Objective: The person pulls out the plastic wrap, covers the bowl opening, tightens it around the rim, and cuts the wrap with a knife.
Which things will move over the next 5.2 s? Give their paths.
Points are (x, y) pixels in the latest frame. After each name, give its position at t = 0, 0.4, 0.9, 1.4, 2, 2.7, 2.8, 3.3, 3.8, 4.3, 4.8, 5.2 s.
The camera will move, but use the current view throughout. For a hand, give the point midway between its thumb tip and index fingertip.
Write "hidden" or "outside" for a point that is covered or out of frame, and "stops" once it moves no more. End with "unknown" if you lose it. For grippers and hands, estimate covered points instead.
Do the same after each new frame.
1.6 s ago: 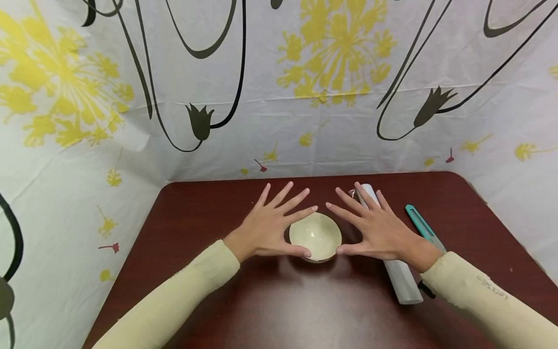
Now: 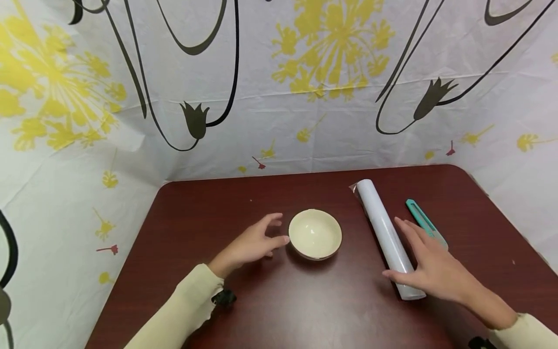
cream ceramic bowl: (315, 235) (315, 235) (315, 236) (315, 235) (317, 240) (323, 244) (324, 244) stops
roll of plastic wrap: (388, 237) (388, 237) (387, 236) (379, 228) (354, 213) (334, 203) (333, 202) (326, 198) (323, 196) (315, 198) (311, 199) (310, 198)
left hand: (291, 226) (303, 232) (302, 231) (302, 232) (303, 236) (309, 239) (309, 239) (311, 239) (311, 236) (312, 232) stops
right hand: (395, 244) (405, 270) (409, 271) (405, 262) (387, 240) (374, 219) (373, 217) (369, 207) (366, 199) (358, 195) (353, 195) (353, 194)

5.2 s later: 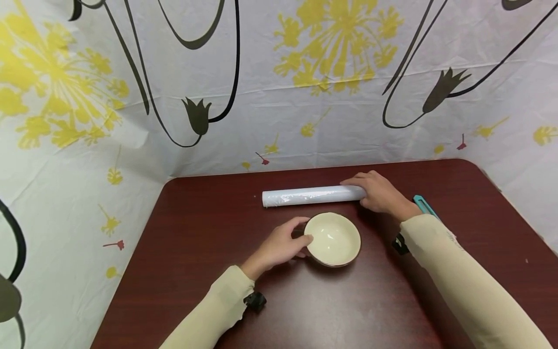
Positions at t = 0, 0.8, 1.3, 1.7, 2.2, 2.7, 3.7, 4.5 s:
left hand: (317, 228) (285, 201) (282, 197) (280, 192) (278, 187) (277, 186) (277, 185) (278, 171)
right hand: (359, 190) (362, 191) (362, 191) (363, 191) (363, 190) (365, 188) (366, 186) (373, 174)

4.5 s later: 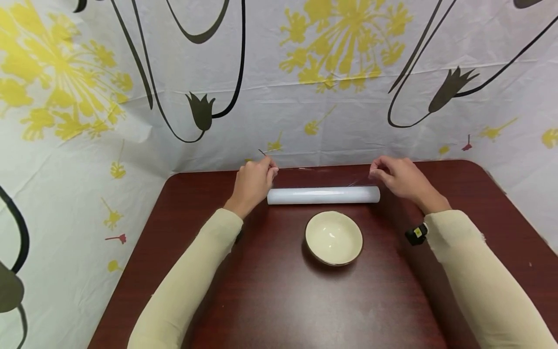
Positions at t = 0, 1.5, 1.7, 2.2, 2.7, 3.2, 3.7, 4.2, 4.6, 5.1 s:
roll of plastic wrap: (323, 195) (325, 194) (325, 193) (326, 197) (328, 200) (329, 204) stops
left hand: (281, 168) (279, 144) (279, 142) (277, 135) (278, 134) (276, 150) (275, 163) (275, 179) (271, 200) (269, 229)
right hand: (377, 173) (385, 146) (387, 144) (391, 138) (400, 136) (410, 152) (416, 163) (430, 182) (437, 211) (435, 240)

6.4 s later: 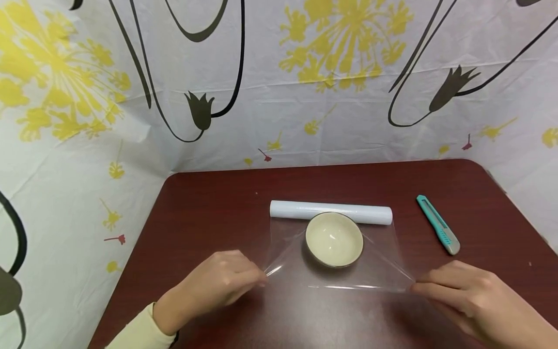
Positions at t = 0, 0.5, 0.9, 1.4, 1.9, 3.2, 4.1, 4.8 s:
left hand: (270, 284) (271, 291) (275, 283) (277, 266) (283, 250) (295, 241) (313, 231) (310, 233)
right hand: (424, 297) (411, 302) (397, 288) (392, 272) (385, 255) (379, 238) (359, 231) (362, 234)

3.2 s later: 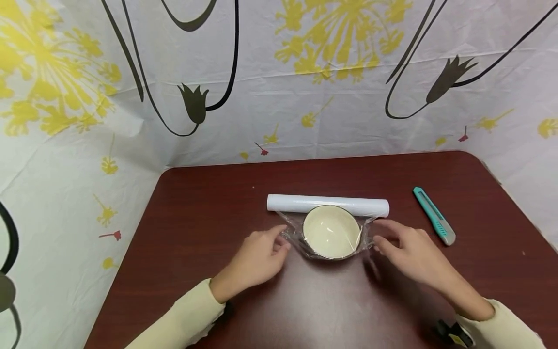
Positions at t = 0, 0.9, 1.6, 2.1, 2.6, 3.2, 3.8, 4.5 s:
left hand: (293, 235) (311, 225) (308, 227) (301, 228) (309, 225) (303, 234) (315, 244) (318, 239)
right hand: (376, 231) (356, 225) (359, 228) (363, 228) (361, 225) (367, 226) (386, 201) (382, 207)

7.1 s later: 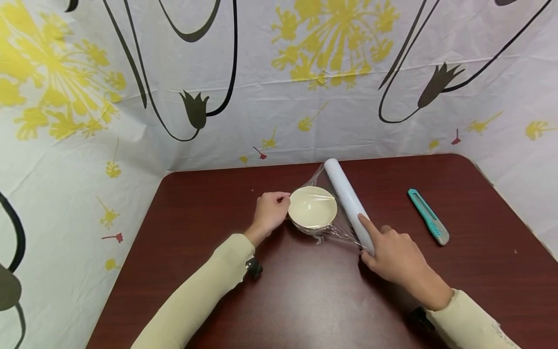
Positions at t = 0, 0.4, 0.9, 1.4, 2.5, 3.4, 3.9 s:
roll of plastic wrap: (350, 203) (353, 204) (354, 204) (358, 203) (365, 202) stops
right hand: (367, 233) (366, 236) (369, 236) (369, 237) (373, 239) (382, 236) (384, 235)

